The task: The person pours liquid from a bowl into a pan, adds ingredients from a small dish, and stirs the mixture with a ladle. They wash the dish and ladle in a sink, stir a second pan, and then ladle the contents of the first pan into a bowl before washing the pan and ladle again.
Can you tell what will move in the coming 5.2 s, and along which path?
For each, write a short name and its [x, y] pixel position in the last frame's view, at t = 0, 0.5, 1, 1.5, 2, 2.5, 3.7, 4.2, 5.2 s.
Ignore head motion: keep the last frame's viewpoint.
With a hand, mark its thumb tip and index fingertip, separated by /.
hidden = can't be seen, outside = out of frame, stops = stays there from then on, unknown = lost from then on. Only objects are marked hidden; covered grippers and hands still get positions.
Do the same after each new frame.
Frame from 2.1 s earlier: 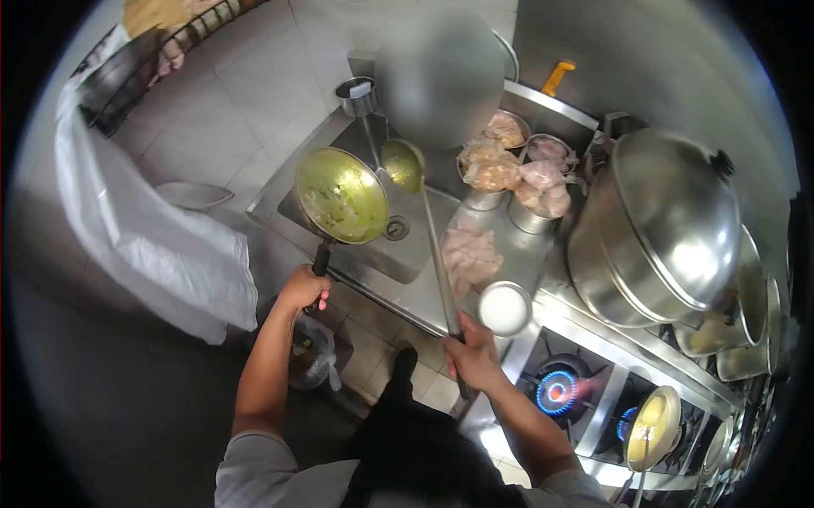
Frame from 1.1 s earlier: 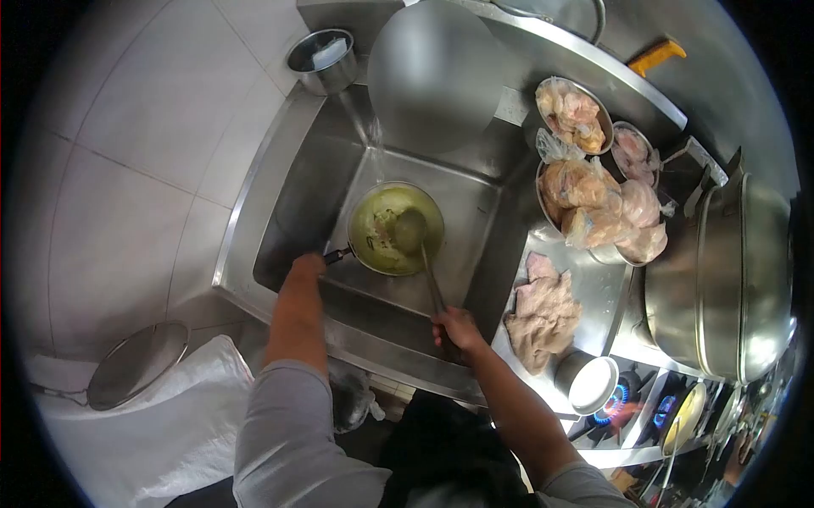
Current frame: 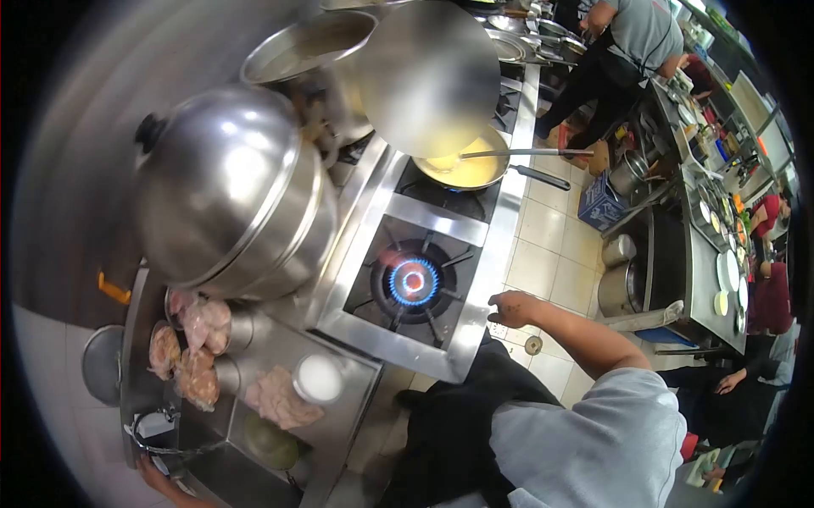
frying pan of yellow soup: [463, 161] [463, 161] [463, 161] [463, 161] [465, 157] [462, 164] [417, 282] [410, 277] [411, 278]
long steel soup ladle: [502, 152] [502, 152] [516, 164] [534, 149] [525, 144] [512, 183] [463, 297] [458, 292] [485, 254]
left hand: [141, 452]/[140, 452] [303, 472]/[288, 470] [467, 355]/[456, 351] [567, 298]/[557, 298] [545, 166]/[542, 173] [542, 193]/[538, 197] [515, 317]/[513, 316] [513, 308]/[508, 307] [525, 299]/[521, 301]
right hand: [491, 316]/[493, 303] [544, 139]/[546, 124] [560, 173]/[552, 177] [578, 175]/[577, 176] [572, 160]/[564, 151] [564, 162]/[557, 175] [506, 210]/[502, 215] [506, 212]/[502, 218] [561, 272]/[556, 265]

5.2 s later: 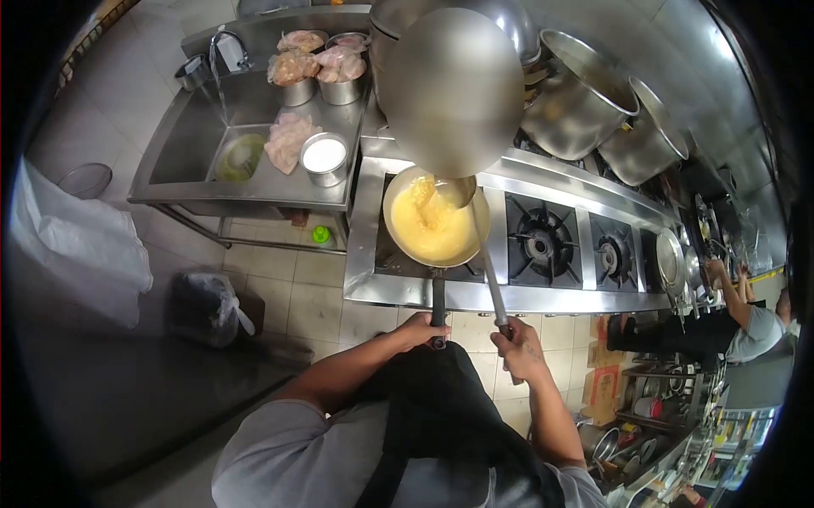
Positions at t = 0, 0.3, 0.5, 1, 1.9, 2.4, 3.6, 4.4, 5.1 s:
long steel soup ladle: [485, 254] [515, 230] [516, 225] [484, 277] [385, 225] [271, 107] [480, 235] [547, 237] [505, 292]
left hand: [451, 326]/[447, 326] [452, 329]/[445, 330] [454, 332]/[443, 327] [371, 326]/[361, 321] [302, 221]/[307, 175] [75, 196]/[105, 161] [459, 307]/[458, 312] [436, 313]/[429, 312] [445, 310]/[437, 321]
right hand: [495, 332]/[498, 329] [520, 344]/[529, 326] [516, 348]/[527, 329] [495, 347]/[501, 345] [476, 358]/[467, 337] [313, 188]/[311, 169] [479, 352]/[490, 334] [539, 371]/[555, 348] [488, 387]/[496, 375]

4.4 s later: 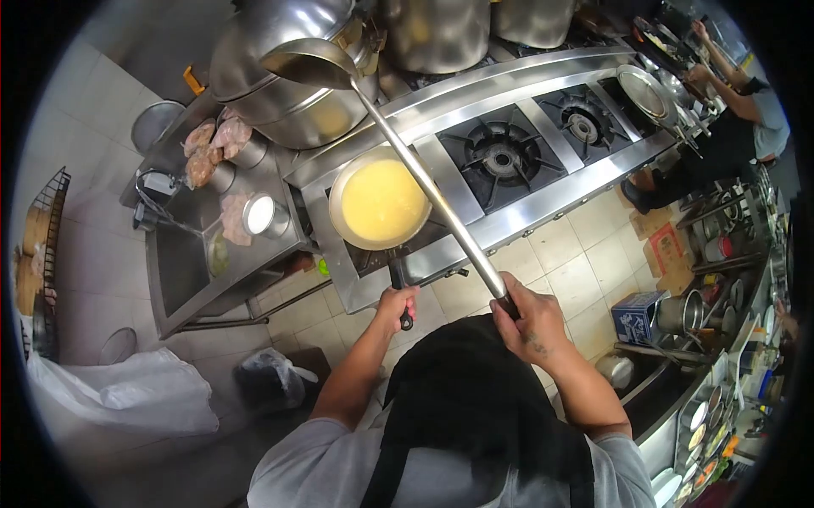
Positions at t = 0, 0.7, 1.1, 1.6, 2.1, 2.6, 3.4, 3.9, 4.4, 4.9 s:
long steel soup ladle: [413, 168] [426, 240] [484, 274] [587, 356] [623, 385] [656, 419] [662, 427] [671, 446] [676, 435] [675, 440]
small metal seasoning spoon: hidden hidden hidden hidden [701, 478] [700, 471] [697, 473] [711, 454] [702, 457] [702, 458]
left hand: [417, 285]/[410, 288] [427, 277]/[424, 291] [431, 275]/[428, 288] [553, 369]/[554, 364] [618, 389]/[613, 390] [646, 432]/[640, 430] [646, 448]/[644, 443] [651, 477]/[651, 468] [659, 466]/[656, 455] [656, 469]/[656, 462]
right hand: [498, 304]/[499, 272] [479, 337]/[482, 320] [487, 374]/[496, 358] [545, 404]/[538, 399] [702, 483]/[697, 485] [708, 477]/[704, 473] [700, 483]/[699, 479] [713, 462]/[711, 456] [706, 464]/[704, 459] [705, 471]/[703, 465]

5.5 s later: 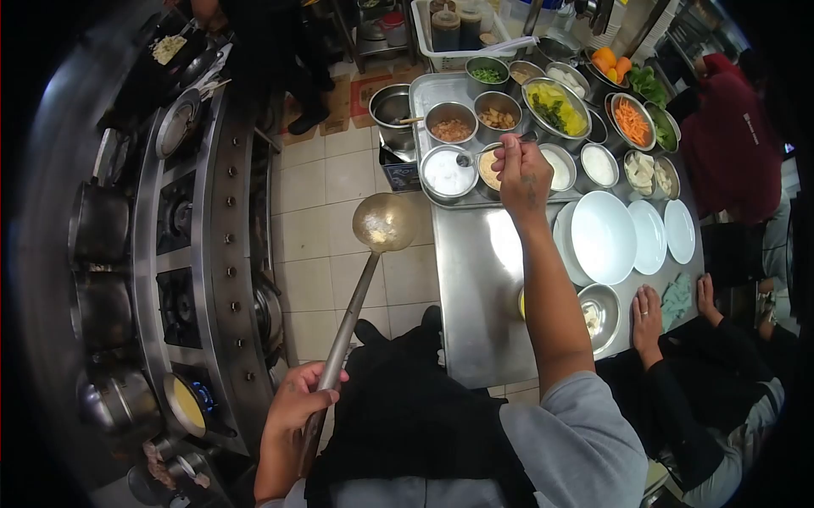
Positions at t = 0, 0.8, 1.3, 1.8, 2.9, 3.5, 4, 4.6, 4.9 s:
long steel soup ladle: [351, 315] [347, 319] [301, 340] [173, 376] [174, 416] [187, 418] [173, 431] [183, 423] [177, 420]
small metal seasoning spoon: [486, 152] [446, 169] hidden hidden hidden hidden hidden hidden hidden
left hand: [334, 396]/[344, 378] [332, 402]/[340, 382] [283, 422]/[293, 407] [189, 411]/[187, 399] [228, 433]/[233, 430] [210, 462]/[210, 458] [192, 474]/[194, 474] [196, 476]/[200, 475] [201, 477]/[204, 477]
right hand: [512, 135]/[501, 138] [488, 141]/[475, 150] [523, 144]/[545, 139] [202, 426]/[211, 422] [185, 423]/[186, 420] [206, 430]/[205, 422] [197, 452]/[196, 444] [197, 435]/[198, 430] [197, 438]/[198, 433]

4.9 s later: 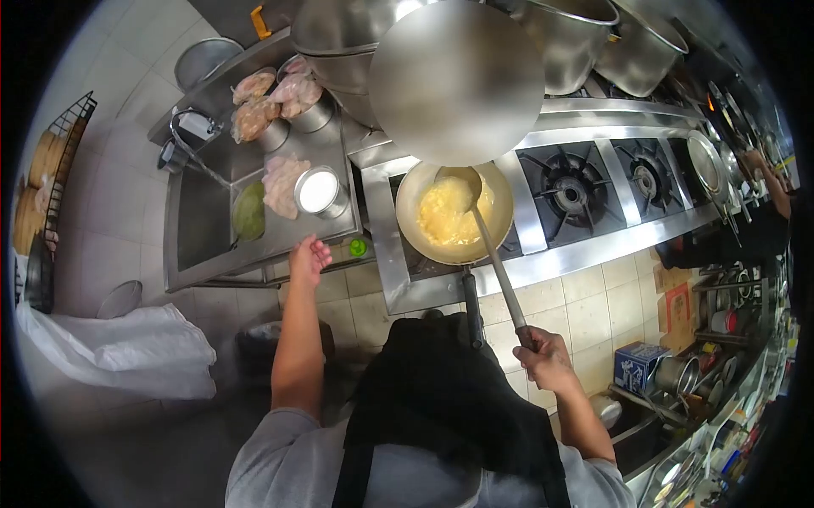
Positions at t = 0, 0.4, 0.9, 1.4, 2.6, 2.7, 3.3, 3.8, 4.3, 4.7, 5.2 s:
white hand towel: hidden hidden [558, 486] [558, 486] [570, 456] [569, 455] [554, 475] stops
left hand: [313, 231]/[314, 236] [412, 307]/[412, 305] [460, 333]/[464, 330] [460, 350]/[472, 335] [598, 475]/[597, 470] [585, 479]/[588, 475] [571, 445]/[585, 428] [454, 353]/[466, 330] [309, 243]/[318, 234] [217, 248]/[222, 240] [201, 179]/[205, 176]
right hand: [517, 351]/[515, 340] [531, 332]/[534, 311] [514, 354]/[529, 335] [554, 398]/[553, 383] [608, 485]/[598, 478] [610, 484]/[598, 476] [539, 429]/[533, 432] [578, 387]/[575, 384] [487, 326]/[494, 315] [405, 298]/[410, 287] [281, 237]/[287, 232]

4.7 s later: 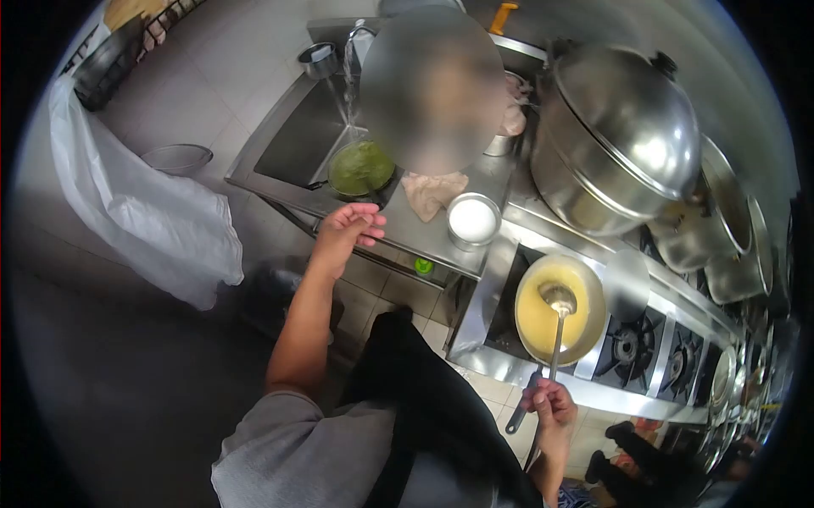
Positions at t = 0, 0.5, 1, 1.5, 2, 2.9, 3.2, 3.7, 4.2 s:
steel cup of white slurry: [473, 221] [473, 221] [473, 221] [415, 154] [357, 91] [367, 113] [408, 160] [455, 220] [463, 209]
chrome faucet handle: [384, 69] [384, 69] [384, 69] [384, 69] [384, 69] [380, 64] [384, 72] [386, 61] [394, 55]
left hand: [369, 212]/[376, 207] [342, 106]/[348, 106] [363, 134]/[357, 137] [355, 63]/[356, 66] [354, 51]/[354, 52] [383, 65]/[382, 66] [389, 71]/[383, 74] [386, 67]/[384, 61] [426, 196]/[442, 186]
right hand: [539, 391]/[539, 380] [436, 249]/[440, 246] [474, 232]/[471, 238] [424, 156]/[425, 165] [365, 89]/[365, 96] [380, 113]/[378, 121] [421, 167]/[418, 177] [461, 238]/[455, 247] [475, 228]/[470, 237]

